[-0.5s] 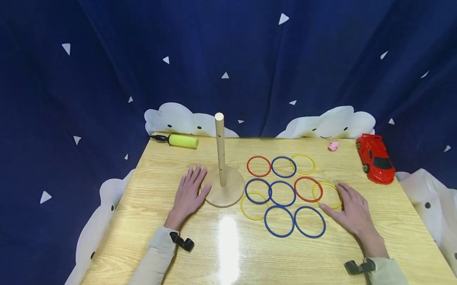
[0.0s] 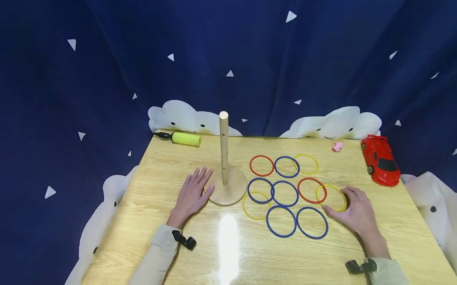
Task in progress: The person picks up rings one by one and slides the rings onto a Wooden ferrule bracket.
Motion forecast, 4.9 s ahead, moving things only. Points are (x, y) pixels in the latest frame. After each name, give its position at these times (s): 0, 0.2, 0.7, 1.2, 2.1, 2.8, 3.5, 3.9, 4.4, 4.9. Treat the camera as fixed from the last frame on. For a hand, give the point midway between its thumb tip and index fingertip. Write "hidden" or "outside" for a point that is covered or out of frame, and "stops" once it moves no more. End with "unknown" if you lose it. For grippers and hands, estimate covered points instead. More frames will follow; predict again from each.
yellow plastic ring: (331, 198) (330, 198) (336, 200) (344, 203) (345, 190) (310, 154) (274, 128) (249, 119) (234, 129) (229, 161)
right hand: (334, 199) (333, 199) (338, 200) (347, 204) (347, 190) (314, 155) (278, 129) (255, 120) (238, 130) (231, 161)

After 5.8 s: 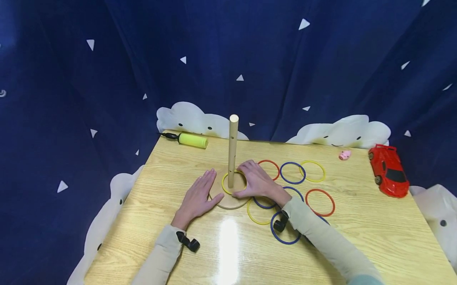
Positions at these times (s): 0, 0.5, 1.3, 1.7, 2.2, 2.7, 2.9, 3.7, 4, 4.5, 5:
yellow plastic ring: (312, 172) (312, 172) (312, 172) (312, 172) (313, 172) (312, 172) (312, 172) (314, 175) (314, 174) (321, 180) (329, 180)
right hand: (237, 182) (243, 184) (293, 173) (311, 172) (317, 172) (315, 172) (315, 172) (315, 174) (316, 173) (321, 180) (330, 176)

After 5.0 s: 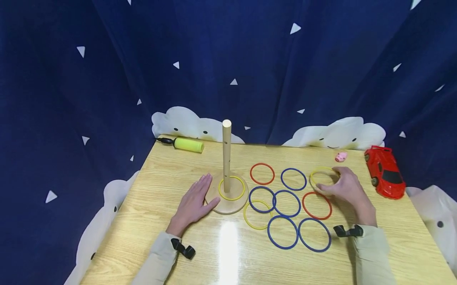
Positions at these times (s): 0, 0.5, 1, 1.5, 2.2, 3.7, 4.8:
yellow plastic ring: (324, 183) (314, 172) (300, 174) (275, 162) (250, 123) (229, 184) (227, 182)
right hand: (326, 178) (315, 171) (301, 172) (277, 163) (253, 124) (230, 181) (288, 185)

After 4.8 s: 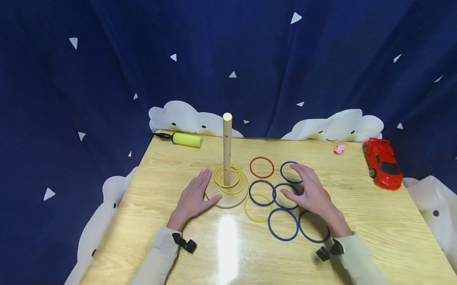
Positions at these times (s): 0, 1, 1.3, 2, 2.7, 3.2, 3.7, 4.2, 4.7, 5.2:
blue plastic ring: (314, 226) (314, 226) (315, 226) (315, 228) (316, 229) (320, 224) (314, 218) (309, 201) (304, 180) (289, 154)
right hand: (288, 179) (317, 225) (316, 227) (316, 230) (317, 231) (322, 226) (318, 220) (312, 202) (308, 181) (293, 155)

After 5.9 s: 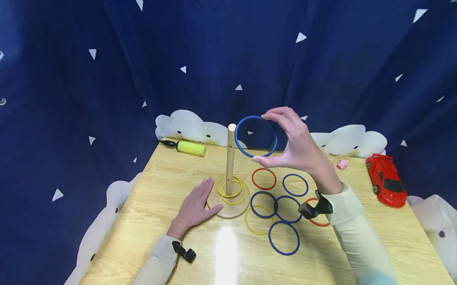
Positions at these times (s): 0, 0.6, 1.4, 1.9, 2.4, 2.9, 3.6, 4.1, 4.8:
blue plastic ring: (256, 137) (242, 151) (234, 191) (231, 198) stops
right hand: (260, 138) (246, 152) (237, 190) (238, 195) (296, 199) (317, 209) (321, 214) stops

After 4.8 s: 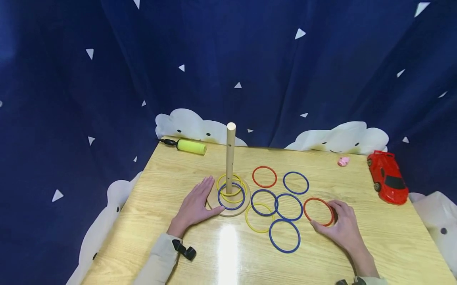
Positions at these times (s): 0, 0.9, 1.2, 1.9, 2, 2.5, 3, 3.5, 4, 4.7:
red plastic ring: (318, 212) (319, 212) (317, 209) (319, 193) (318, 187) (309, 167) (292, 142) (266, 128) (238, 135) (234, 170)
right hand: (321, 215) (321, 214) (319, 211) (322, 195) (322, 188) (313, 169) (296, 145) (270, 130) (244, 137) (238, 170)

